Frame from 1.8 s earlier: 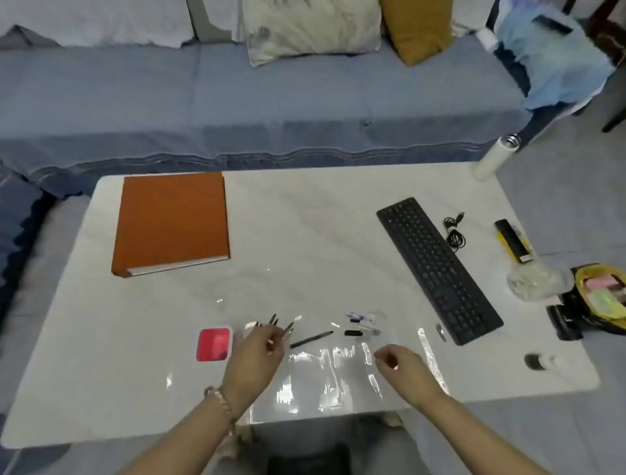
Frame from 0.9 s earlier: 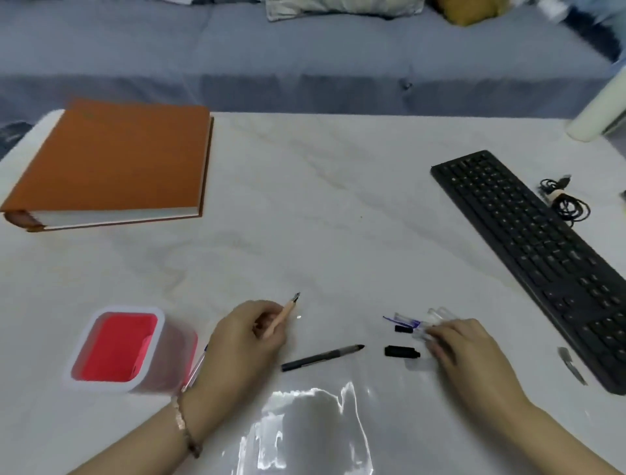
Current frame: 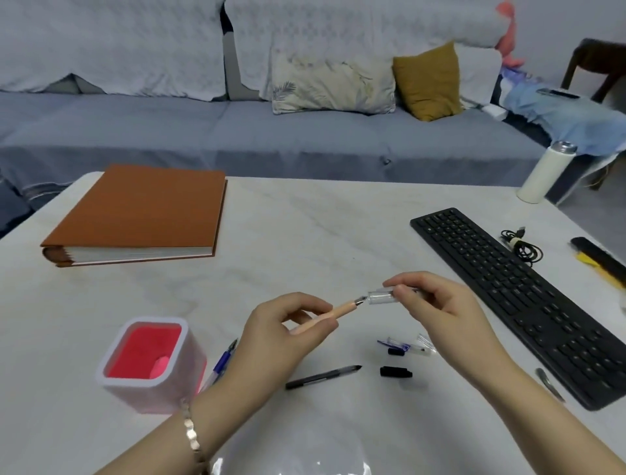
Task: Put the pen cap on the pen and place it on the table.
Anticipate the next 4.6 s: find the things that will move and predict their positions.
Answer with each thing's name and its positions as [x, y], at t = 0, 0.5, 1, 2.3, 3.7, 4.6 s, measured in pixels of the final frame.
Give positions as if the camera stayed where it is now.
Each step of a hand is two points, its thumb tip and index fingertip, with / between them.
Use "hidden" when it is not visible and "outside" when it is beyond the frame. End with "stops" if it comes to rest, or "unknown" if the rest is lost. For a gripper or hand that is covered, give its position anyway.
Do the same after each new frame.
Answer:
orange pen: [330, 315] [343, 338] [355, 363] [342, 327] stops
blue pen: [221, 365] [221, 365] [221, 365] [297, 315] [331, 350] [333, 340]
black double-ended marker: [249, 369] [249, 369] [249, 369] hidden hidden [260, 362]
clear grey-tipped pen cap: [385, 296] [387, 328] [376, 364] [369, 327] stops
clear and blue pen cap: [394, 344] hidden hidden [395, 342] [373, 340] [374, 336]
left hand: [337, 319]/[338, 316] [351, 351]/[351, 318] [360, 367]/[355, 380] [300, 316]/[312, 309] [348, 349]/[360, 340] [253, 366]/[249, 366]
right hand: [392, 283]/[380, 285] [376, 320]/[369, 323] [363, 359]/[355, 358] [404, 339]/[399, 331] [369, 335]/[355, 334] [372, 331]/[365, 328]

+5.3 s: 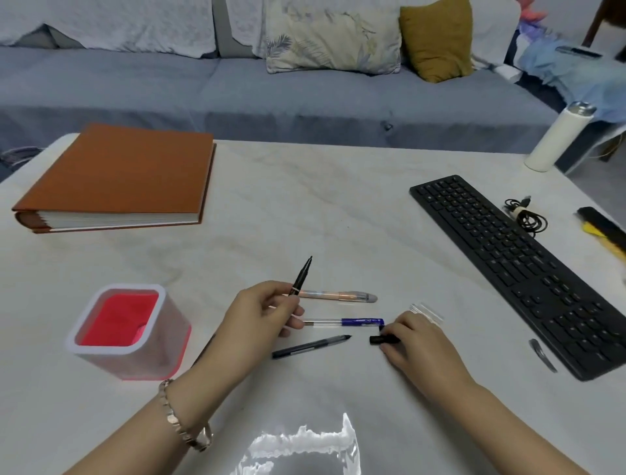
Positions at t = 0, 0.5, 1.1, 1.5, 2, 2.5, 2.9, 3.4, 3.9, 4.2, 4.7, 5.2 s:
black double-ended marker: [296, 285] [319, 302] [324, 317] [323, 336] [253, 290] [267, 297] [273, 298] [295, 333] [320, 331] [341, 301] [341, 308] [341, 308]
slim clear black-ink pen: [261, 337] [261, 337] [261, 337] [261, 337] [261, 337] [261, 337] [261, 337] [261, 337] [261, 337] [261, 337] [297, 311] [303, 309]
large black marker cap: [383, 339] [376, 278] [347, 309] [345, 334] [218, 277] [221, 290] [225, 293] [250, 334] [291, 327] [314, 301] [315, 307] [315, 307]
small black marker cap: [383, 325] [383, 325] [383, 325] [386, 325] [388, 325] [357, 297] [350, 305] [349, 333] [356, 335] [366, 323] [379, 308] [379, 308]
left hand: [293, 296]/[303, 291] [318, 311]/[330, 304] [325, 313]/[344, 305] [319, 324]/[341, 312] [255, 276]/[268, 271] [256, 283]/[241, 276] [261, 284]/[245, 281] [292, 332]/[266, 336] [290, 351]/[283, 331] [251, 340]/[248, 339] [283, 319]/[292, 321] [285, 321]/[298, 325]
right hand: [383, 347]/[382, 337] [382, 272]/[370, 274] [362, 301]/[346, 296] [341, 336]/[330, 316] [378, 321]/[378, 323] [346, 300]/[341, 297] [338, 310]/[333, 306] [353, 340]/[337, 337] [356, 335]/[340, 329] [374, 298]/[364, 291] [430, 351]/[433, 348] [411, 326]/[392, 308]

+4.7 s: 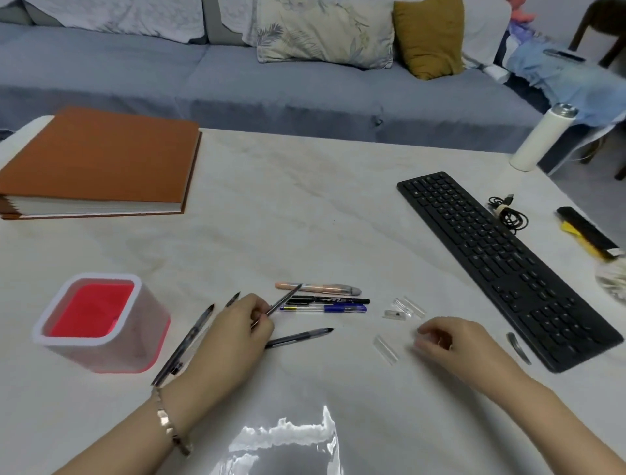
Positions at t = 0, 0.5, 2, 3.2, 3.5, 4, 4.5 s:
slim clear black-ink pen: [279, 304] [285, 301] [310, 321] [290, 326] [285, 321] [287, 316] [301, 319]
clear pen cap with label: [395, 314] hidden [344, 315] [380, 328] stops
slim clear pen cap: [403, 308] hidden hidden [397, 304] [400, 305] [356, 299] [341, 309]
left hand: [265, 311]/[274, 313] [267, 313]/[280, 318] [292, 328]/[297, 329] [288, 325]/[291, 339] [284, 321]/[286, 329] [287, 319]/[292, 324] [300, 320]/[302, 318]
right hand: [411, 344]/[414, 340] [393, 319]/[375, 302] [331, 319]/[320, 315] [402, 306]/[396, 299] [398, 304]/[404, 303] [356, 298]/[350, 299] [336, 306]/[328, 308]

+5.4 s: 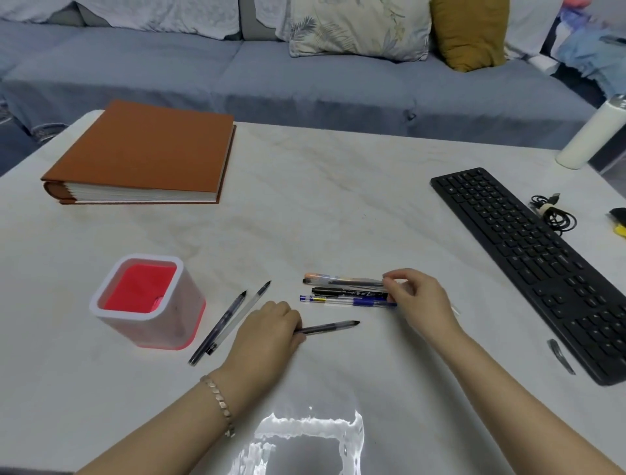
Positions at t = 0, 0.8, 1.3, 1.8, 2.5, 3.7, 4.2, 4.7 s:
dark gel pen with grey grip: [327, 327] [336, 302] [346, 305] [352, 331] [320, 315] stops
dark gel pen with grey grip: [218, 327] [218, 327] [218, 327] [218, 327] [201, 350] [328, 296] [331, 310] [346, 329]
frosted pen cap: hidden [411, 297] [396, 308] [378, 331] [350, 313] stops
frosted pen cap: hidden hidden hidden [448, 301] [412, 290] [399, 274] [381, 299] [378, 320]
left hand: [307, 323]/[300, 320] [325, 313]/[343, 303] [327, 316]/[338, 306] [339, 333]/[340, 356] [277, 310]/[273, 312] [336, 301]/[343, 298] [341, 316]/[348, 305] [335, 330]/[336, 343]
right hand: [386, 275]/[381, 273] [403, 301]/[397, 292] [394, 315]/[381, 300] [378, 328]/[368, 323] [414, 286]/[410, 300] [416, 268]/[391, 264] [384, 293]/[374, 292] [370, 317]/[366, 316]

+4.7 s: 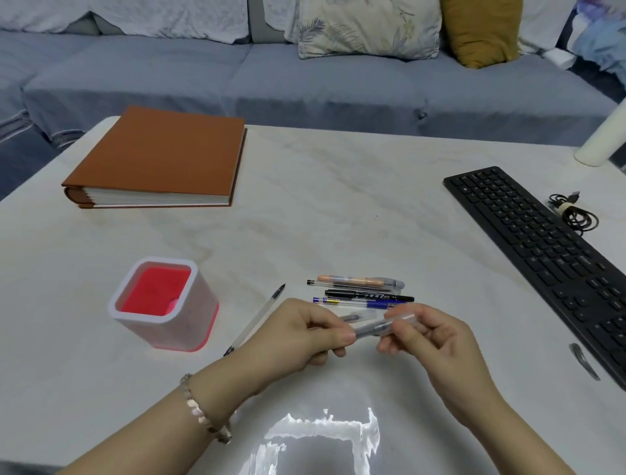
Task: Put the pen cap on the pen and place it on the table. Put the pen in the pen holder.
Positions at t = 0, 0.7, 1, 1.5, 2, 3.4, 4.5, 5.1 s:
pink and white pen holder: [163, 304] [163, 304] [163, 304] [163, 304] [163, 304] [223, 279] [233, 275] [225, 275]
blue pen: [360, 303] [360, 303] [360, 303] [360, 303] [360, 303] hidden [330, 318] [240, 243]
dark gel pen with grey grip: [350, 317] [350, 317] [350, 317] [350, 317] [350, 317] [350, 317] [322, 316] [269, 268]
dark gel pen with grey grip: [362, 332] [357, 285] stops
translucent white pen: [254, 319] [266, 299] [296, 285] [350, 299] [360, 304] [198, 264] [222, 281] [215, 280]
clear pen cap with label: [425, 326] [425, 326] [423, 330] [419, 286] [407, 293] hidden hidden hidden
frosted pen cap: [394, 323] [391, 294] [391, 294] hidden hidden hidden hidden hidden
left hand: [351, 333]/[352, 346] [256, 311]/[255, 310] [280, 296]/[287, 297] [343, 303]/[354, 308] [348, 314]/[357, 303] [243, 302]/[221, 236] [261, 277]/[229, 227] [263, 279]/[230, 229]
right hand: [386, 320]/[382, 319] [423, 304]/[425, 291] [418, 332]/[421, 323] [419, 285]/[415, 283] [408, 291]/[395, 284] [240, 239]/[232, 232] [362, 325]/[371, 333] [271, 247]/[276, 258]

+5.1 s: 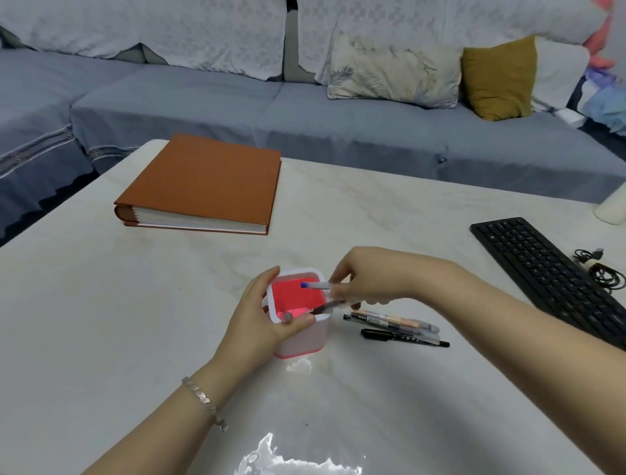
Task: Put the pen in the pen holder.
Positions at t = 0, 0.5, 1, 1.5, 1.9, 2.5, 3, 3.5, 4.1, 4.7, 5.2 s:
pink and white pen holder: [298, 311] [298, 311] [298, 311] [298, 311] [298, 311] [298, 311] [298, 311] [298, 311] [298, 311] [296, 309] [282, 256]
orange pen: [396, 319] [396, 319] [396, 319] [396, 319] [396, 319] [396, 319] [396, 319] [383, 315] [314, 293] [305, 297] hidden
blue pen: [321, 286] [322, 306] [322, 306] [322, 306] [322, 306] [322, 306] [322, 306] [322, 306] [322, 306] [326, 302] [302, 242]
black double-ended marker: [404, 338] [404, 338] [380, 338] [407, 294] [387, 267] [362, 252] [307, 296] [307, 296] [307, 296] [304, 285] [300, 228]
slim clear black-ink pen: [385, 325] [385, 325] [385, 325] [385, 325] [385, 325] [385, 325] [385, 325] [380, 320] [316, 292] hidden hidden
dark gel pen with grey grip: [394, 327] [394, 327] [368, 330] [375, 278] [352, 284] [279, 270] [283, 288] [283, 288] [283, 288] [282, 280] [277, 226]
large black marker cap: [376, 334] [376, 334] [375, 336] [389, 277] [363, 252] [395, 232] [320, 288] [320, 288] [320, 288] [317, 270] [305, 221]
small black marker cap: [443, 344] [443, 344] hidden hidden hidden [315, 280] hidden hidden hidden hidden hidden
frosted pen cap: hidden hidden hidden hidden hidden [278, 242] [282, 254] [285, 264] [285, 264] [283, 263] [280, 215]
left hand: [313, 315]/[282, 263] [313, 314]/[283, 263] [312, 312]/[281, 262] [332, 300]/[303, 242] [334, 275]/[334, 280] [287, 279]/[294, 273] [308, 313]/[277, 248] [305, 315]/[278, 260] [303, 313]/[278, 259] [297, 318]/[280, 268] [283, 259]/[281, 226]
right hand: [329, 286]/[329, 296] [372, 291]/[366, 277] [406, 366]/[402, 347] [400, 305]/[390, 303] [375, 279]/[368, 277] [365, 236]/[366, 234] [360, 283]/[349, 262] [411, 344]/[407, 334] [324, 274]/[319, 278] [330, 321]/[308, 294] [304, 257]/[299, 242]

